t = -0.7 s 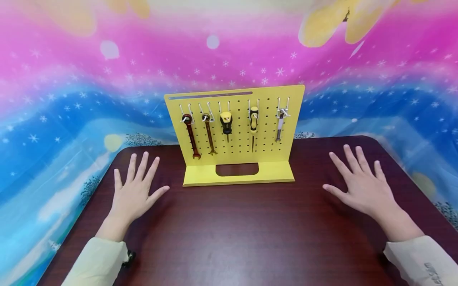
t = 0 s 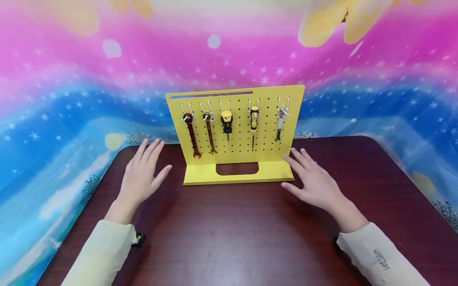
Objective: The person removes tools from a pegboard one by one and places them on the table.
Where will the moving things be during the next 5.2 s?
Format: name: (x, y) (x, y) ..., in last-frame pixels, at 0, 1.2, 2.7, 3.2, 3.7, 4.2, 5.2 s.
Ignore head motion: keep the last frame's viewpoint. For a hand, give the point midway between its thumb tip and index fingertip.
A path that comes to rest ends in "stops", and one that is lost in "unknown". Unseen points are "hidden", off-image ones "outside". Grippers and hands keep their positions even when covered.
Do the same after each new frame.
red combination wrench: (192, 137) (192, 137) (194, 141) (195, 143) (194, 143) (194, 145) (191, 147)
left hand: (169, 155) (186, 134) (193, 131) (193, 132) (193, 132) (192, 134) (188, 135)
right hand: (286, 170) (228, 165) (204, 160) (202, 163) (201, 165) (202, 167) (199, 170)

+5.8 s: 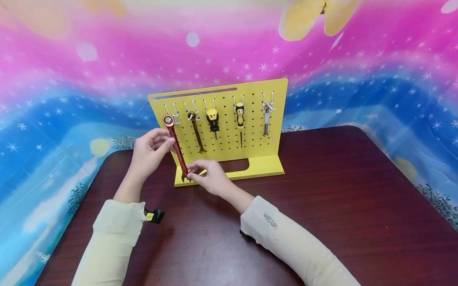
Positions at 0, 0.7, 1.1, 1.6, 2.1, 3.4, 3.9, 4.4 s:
red combination wrench: (178, 149) (181, 159) (182, 164) (182, 175) (183, 185) (186, 211) (188, 215) (187, 217)
left hand: (174, 138) (178, 147) (179, 149) (180, 159) (181, 170) (188, 195) (188, 201) (189, 202)
right hand: (188, 173) (191, 186) (192, 192) (192, 202) (191, 214) (190, 239) (190, 243) (190, 243)

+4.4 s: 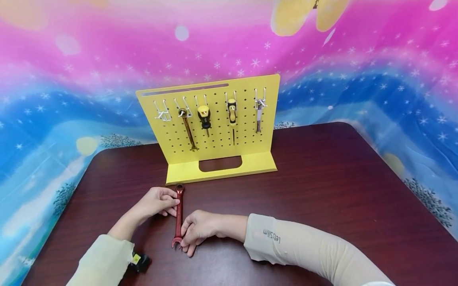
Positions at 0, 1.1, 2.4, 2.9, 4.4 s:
left hand: (181, 201) (177, 200) (178, 142) (183, 128) (187, 123)
right hand: (182, 243) (189, 230) (210, 165) (207, 158) (198, 155)

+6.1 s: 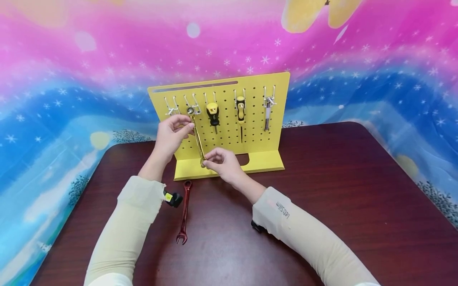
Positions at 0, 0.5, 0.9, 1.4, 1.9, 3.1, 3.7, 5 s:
gold combination wrench: (198, 138) (197, 139) (197, 140) (197, 142) (198, 149) (209, 181) (209, 190) (208, 204)
left hand: (195, 121) (194, 122) (194, 125) (194, 126) (195, 133) (207, 164) (208, 174) (208, 190)
right hand: (205, 161) (204, 163) (205, 165) (205, 168) (207, 177) (215, 207) (214, 216) (214, 226)

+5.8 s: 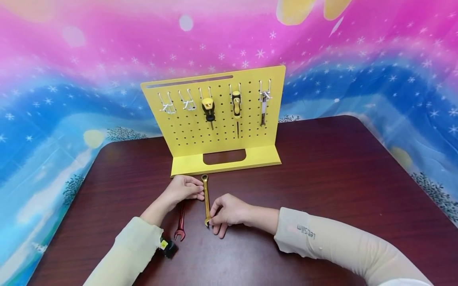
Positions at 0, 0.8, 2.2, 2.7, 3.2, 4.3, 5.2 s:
left hand: (205, 188) (202, 183) (197, 113) (200, 106) (204, 105) (208, 107) (210, 107)
right hand: (212, 223) (216, 218) (228, 158) (224, 142) (219, 135) (217, 131) (218, 136)

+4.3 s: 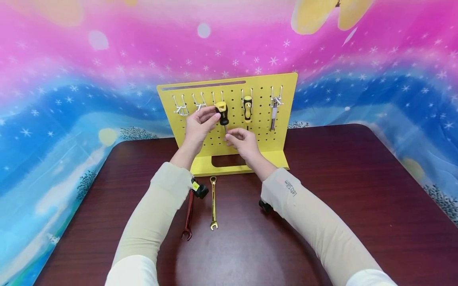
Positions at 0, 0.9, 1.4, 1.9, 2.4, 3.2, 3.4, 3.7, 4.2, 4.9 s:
stubby yellow and black screwdriver: (223, 116) (224, 119) (222, 120) (223, 121) (225, 127) (227, 140) (228, 143) (230, 149) (232, 161) (233, 173)
left hand: (219, 110) (222, 111) (220, 112) (220, 112) (223, 118) (224, 131) (225, 135) (227, 141) (230, 151) (232, 163)
right hand: (228, 134) (229, 139) (227, 143) (227, 144) (229, 150) (233, 163) (235, 166) (236, 172) (238, 185) (239, 198)

